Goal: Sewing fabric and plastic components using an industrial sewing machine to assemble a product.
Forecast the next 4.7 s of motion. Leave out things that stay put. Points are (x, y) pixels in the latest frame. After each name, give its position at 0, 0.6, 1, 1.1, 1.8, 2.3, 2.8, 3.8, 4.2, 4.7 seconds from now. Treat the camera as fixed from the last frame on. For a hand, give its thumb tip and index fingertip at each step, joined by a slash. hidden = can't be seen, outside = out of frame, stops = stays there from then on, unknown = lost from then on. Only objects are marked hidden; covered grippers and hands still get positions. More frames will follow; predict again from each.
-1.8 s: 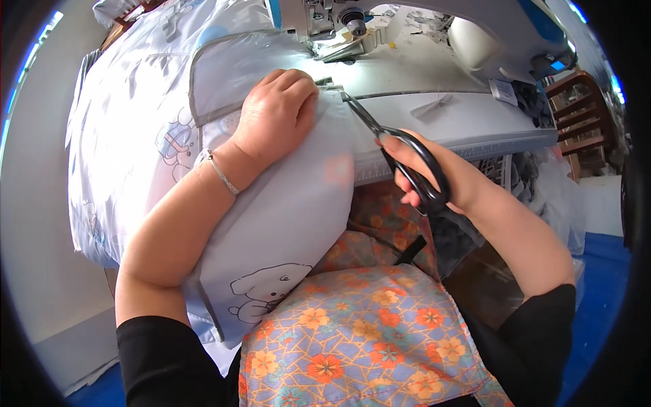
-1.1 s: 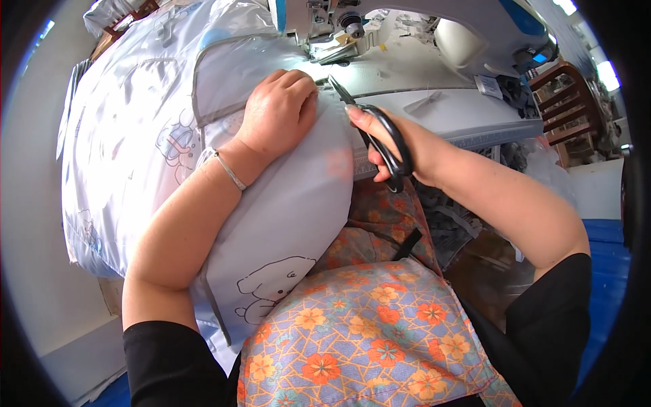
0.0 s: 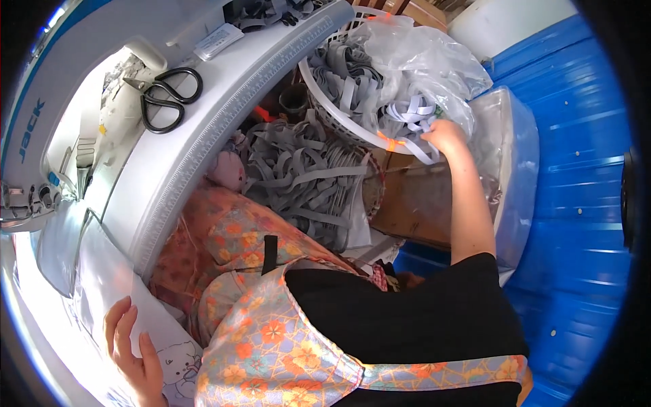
white printed fabric cover with clear plastic panel: (86, 300) (86, 300) (86, 300) (86, 300) (106, 334) (104, 331) (106, 330) (111, 333) (107, 323) (112, 335)
pale lavender fabric strap: (419, 142) (218, 123) (132, 249) (151, 256) (176, 333) (185, 332) (151, 393) outside (141, 307) hidden
left hand: (135, 334)/(129, 310) (173, 170)/(178, 185) (72, 225)/(126, 176) (103, 219)/(135, 199) (174, 347)/(171, 342) (189, 369)/(188, 361) (106, 379)/(104, 377) (71, 360)/(75, 361) (134, 314)/(146, 314) (183, 338)/(189, 337)
right hand: (423, 132)/(431, 129) (248, 121)/(253, 126) (109, 234)/(123, 230) (124, 224)/(126, 223) (134, 277)/(114, 242) (126, 308)/(115, 298) (102, 329)/(95, 322) (82, 267)/(66, 242) (176, 334)/(165, 332) (172, 283)/(150, 307)

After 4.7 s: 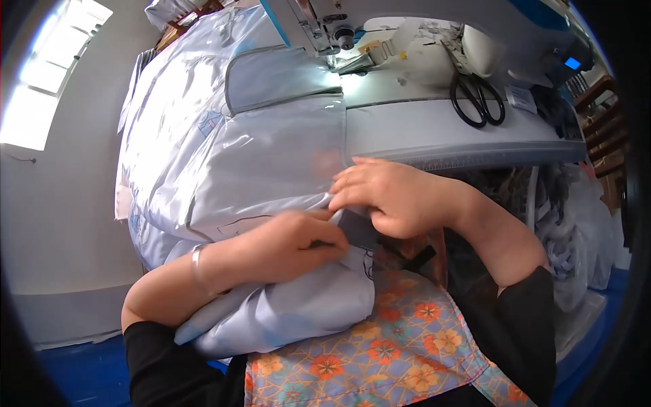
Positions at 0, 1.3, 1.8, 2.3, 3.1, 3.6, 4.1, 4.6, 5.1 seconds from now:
white printed fabric cover with clear plastic panel: (249, 183) (238, 192) (248, 193) (239, 172) (257, 173) (258, 172) (257, 179) stops
pale lavender fabric strap: hidden (237, 260) (344, 155) (324, 171) (359, 151) (342, 149) (332, 140) (305, 130) (291, 121)
left hand: (337, 254)/(337, 258) (307, 234)/(318, 191) (312, 97)/(312, 102) (314, 113)/(321, 106) (317, 86)/(319, 83) (314, 87)/(319, 88) (313, 88)/(311, 92) (320, 88)/(321, 83) (324, 89)/(321, 88)
right hand: (375, 211)/(334, 206) (314, 113)/(301, 106) (351, 168)/(328, 150) (358, 99)/(336, 84) (353, 154)/(336, 141) (339, 91)/(309, 71) (329, 84)/(305, 73) (330, 79)/(317, 70) (339, 110)/(335, 104)

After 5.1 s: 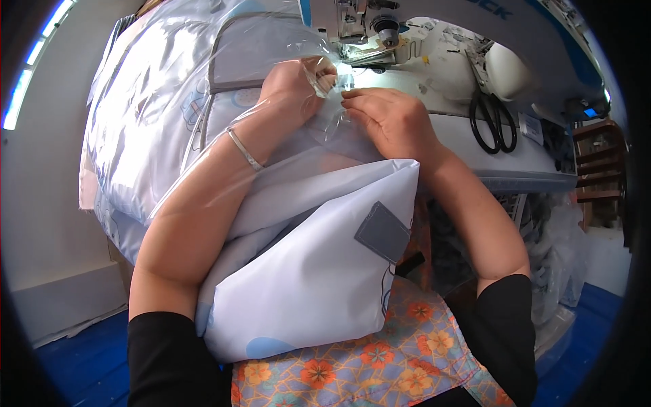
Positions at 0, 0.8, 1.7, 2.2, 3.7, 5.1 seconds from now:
white printed fabric cover with clear plastic panel: (254, 193) (254, 164) (261, 185) (253, 180) (257, 186) (256, 173)
pale lavender fabric strap: (294, 113) (268, 92) (229, 100) (220, 101) (242, 70) (242, 70)
left hand: (335, 79)/(329, 77) (162, 110)/(166, 81) (343, 106)/(346, 84) (328, 79)/(336, 73) (333, 91)/(342, 73) (342, 108)/(345, 80)
right hand: (354, 111)/(351, 102) (326, 150)/(344, 112) (363, 161)/(365, 143) (386, 80)/(362, 76) (389, 74)/(377, 68) (399, 64)/(395, 47)

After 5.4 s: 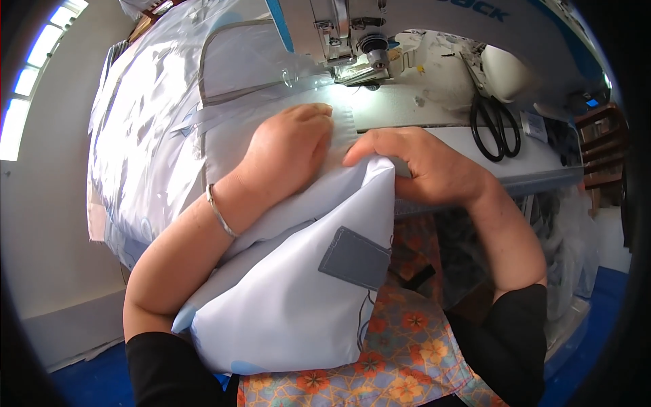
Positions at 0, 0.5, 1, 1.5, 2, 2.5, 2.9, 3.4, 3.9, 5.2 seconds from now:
white printed fabric cover with clear plastic panel: (254, 214) (254, 226) (243, 191) (244, 201) (247, 205) (255, 219) (252, 203) (244, 198) (236, 198) (246, 186)
left hand: (325, 140)/(335, 121) (331, 133)/(339, 110) (255, 95)/(269, 86) (260, 123)/(288, 84) (260, 117)/(275, 89) (328, 129)/(336, 120) (320, 123)/(326, 118) (266, 160)/(283, 117) (246, 129)/(280, 94) (320, 109)/(330, 99)
right hand: (374, 183)/(352, 162) (374, 170)/(356, 160) (352, 121)/(324, 118) (302, 85)/(298, 97) (356, 143)/(345, 153) (377, 156)/(361, 146) (376, 141)/(358, 130) (339, 129)/(320, 112) (383, 148)/(376, 142) (364, 143)/(351, 130)

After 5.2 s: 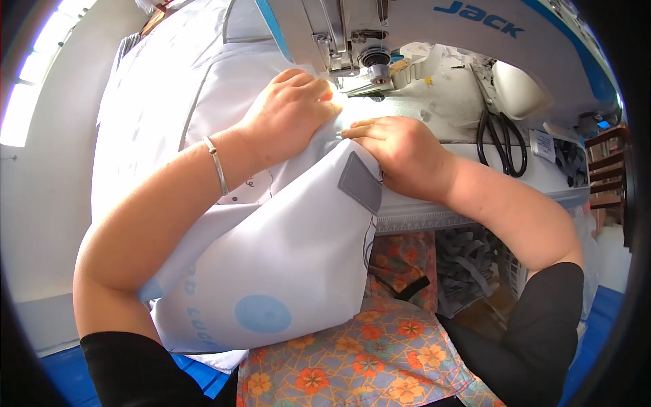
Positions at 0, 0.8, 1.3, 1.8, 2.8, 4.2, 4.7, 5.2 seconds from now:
white printed fabric cover with clear plastic panel: (244, 193) (244, 193) (243, 195) (250, 202) (239, 205) (243, 189) (234, 235) (236, 219)
left hand: (321, 119)/(333, 109) (308, 103)/(317, 98) (314, 118)/(316, 114) (326, 122)/(329, 118) (327, 124)/(326, 124) (280, 111)/(290, 102) (327, 135)/(338, 123) (326, 126)/(328, 125)
right hand: (364, 156)/(352, 143) (348, 143)/(338, 128) (351, 156)/(334, 141) (357, 154)/(339, 139) (363, 165)/(335, 146) (352, 147)/(331, 129) (351, 163)/(334, 146) (346, 147)/(332, 131)

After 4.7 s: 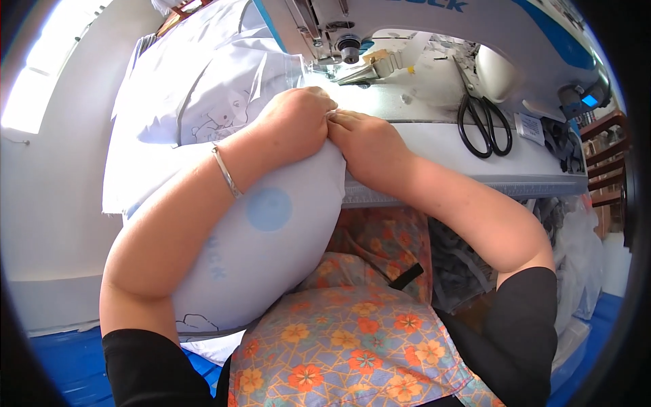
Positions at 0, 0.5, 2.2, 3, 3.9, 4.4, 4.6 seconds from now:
white printed fabric cover with clear plastic panel: (234, 203) (237, 190) (255, 212) (245, 196) (235, 134) (237, 127) (218, 126)
left hand: (320, 117)/(330, 108) (320, 111)/(322, 111) (323, 131)/(338, 114) (319, 114)/(327, 104) (176, 45)/(181, 34) (183, 24)/(186, 21) (103, 116)/(104, 108)
right hand: (341, 142)/(326, 128) (337, 128)/(325, 115) (330, 174)/(324, 154) (332, 136)/(326, 122) (345, 142)/(341, 122) (340, 142)/(337, 122) (340, 135)/(336, 117)

